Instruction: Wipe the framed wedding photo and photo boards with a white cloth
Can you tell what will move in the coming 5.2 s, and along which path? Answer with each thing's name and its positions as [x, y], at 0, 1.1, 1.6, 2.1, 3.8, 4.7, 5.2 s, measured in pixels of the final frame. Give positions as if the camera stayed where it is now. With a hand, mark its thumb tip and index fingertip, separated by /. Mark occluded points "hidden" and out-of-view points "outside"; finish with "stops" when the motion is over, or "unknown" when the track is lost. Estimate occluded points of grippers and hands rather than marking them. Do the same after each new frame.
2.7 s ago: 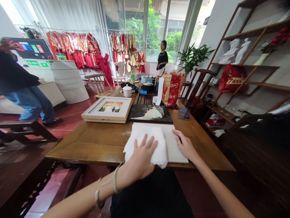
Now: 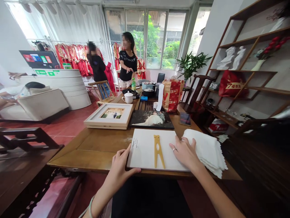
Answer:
white photo board with couple portrait: [156, 149] [156, 135] [201, 115] [227, 122] [228, 129] [193, 131] [163, 118]
dark photo board with bride in gown: [152, 119] [152, 119] [152, 119] [152, 120] [153, 116] [151, 139] [149, 149]
left hand: [137, 167]/[133, 144] [146, 144]/[141, 133] [154, 135]/[151, 125] [137, 122]/[139, 123] [148, 115]/[149, 116] [148, 148]/[143, 146] [143, 160]/[139, 155]
right hand: [172, 144]/[174, 138] [162, 156]/[155, 138] [190, 136]/[196, 134] [226, 142]/[237, 142] [225, 147]/[235, 145] [211, 140]/[209, 127] [165, 122]/[165, 115]

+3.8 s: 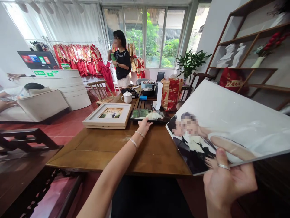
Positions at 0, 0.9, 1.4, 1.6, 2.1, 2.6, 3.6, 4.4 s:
white photo board with couple portrait: [222, 128] [187, 130] [158, 117] [159, 116] [158, 115] [155, 118] [151, 120] [151, 120]
dark photo board with bride in gown: [150, 115] [147, 139] [143, 149] [142, 151] [139, 155] [139, 155] [144, 152] [145, 148]
left hand: [144, 114]/[145, 115] [142, 148]/[138, 146] [136, 162]/[132, 156] [135, 164]/[130, 157] [125, 171]/[117, 161] [124, 175]/[101, 161] [122, 171]/[111, 160] [123, 165]/[116, 149]
right hand: [220, 147]/[231, 145] [206, 139]/[205, 126] [160, 121]/[160, 114] [159, 120]/[160, 113] [156, 117]/[158, 112] [153, 121]/[155, 116] [156, 122]/[151, 122] [179, 119]/[176, 116]

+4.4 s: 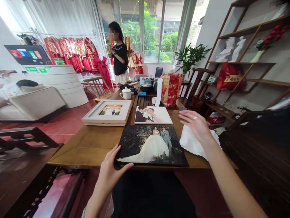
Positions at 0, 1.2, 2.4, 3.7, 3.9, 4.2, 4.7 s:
white cloth: [196, 143] [209, 147] [137, 138] [144, 141] [145, 140] [145, 142] [146, 146]
dark photo board with bride in gown: [151, 145] [157, 146] [161, 144] stops
left hand: [131, 162]/[122, 146] [137, 164]/[131, 148] [132, 136]/[130, 132] [153, 154]/[153, 141] [155, 153]/[160, 136] [150, 156]/[161, 143] [151, 129]/[153, 125]
right hand: [187, 114]/[184, 112] [219, 143]/[235, 133] [182, 139]/[186, 126] [177, 142]/[174, 136] unknown

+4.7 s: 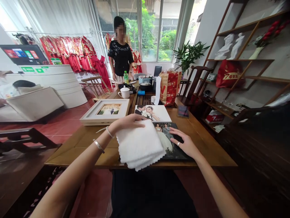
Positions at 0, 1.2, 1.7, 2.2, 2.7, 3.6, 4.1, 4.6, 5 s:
white cloth: [140, 144] [138, 136] [137, 134] [138, 136] [138, 155] [138, 133] [141, 130] [143, 137] [145, 149]
left hand: [145, 126]/[147, 122] [138, 147]/[149, 131] [138, 145]/[149, 131] [140, 149]/[149, 131] [136, 176]/[149, 146] [142, 145]/[146, 129] [145, 141]/[150, 126] [146, 147]/[152, 130] [146, 164]/[155, 141]
right hand: [171, 139]/[168, 134] [173, 140]/[170, 134] [170, 139]/[167, 134] [172, 140]/[168, 132] [174, 138]/[170, 132] [169, 134]/[168, 126] [171, 135]/[169, 127] [175, 132]/[171, 127] [174, 133]/[171, 127]

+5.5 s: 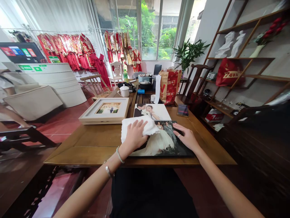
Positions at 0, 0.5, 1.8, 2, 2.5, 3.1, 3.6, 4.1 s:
white cloth: [140, 128] [142, 149] [141, 124] [141, 136] [140, 129] [153, 154] [152, 132] [160, 134]
left hand: [144, 136]/[146, 123] [142, 169]/[154, 143] [145, 133]/[150, 121] [144, 151]/[153, 131] [143, 140]/[150, 125] [156, 171]/[166, 145] [160, 142]/[163, 126] [167, 148]/[171, 130]

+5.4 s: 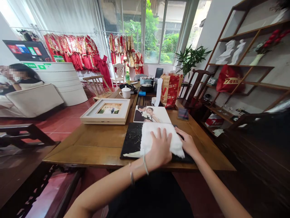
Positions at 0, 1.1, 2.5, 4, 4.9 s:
white cloth: [161, 139] [166, 166] [150, 136] [143, 142] [137, 144]
dark photo board with bride in gown: [155, 142] [158, 142] [162, 141] stops
left hand: [171, 153]/[171, 135] [172, 189]/[178, 159] [153, 149]/[160, 132] [140, 157]/[154, 138] [135, 159]/[149, 139]

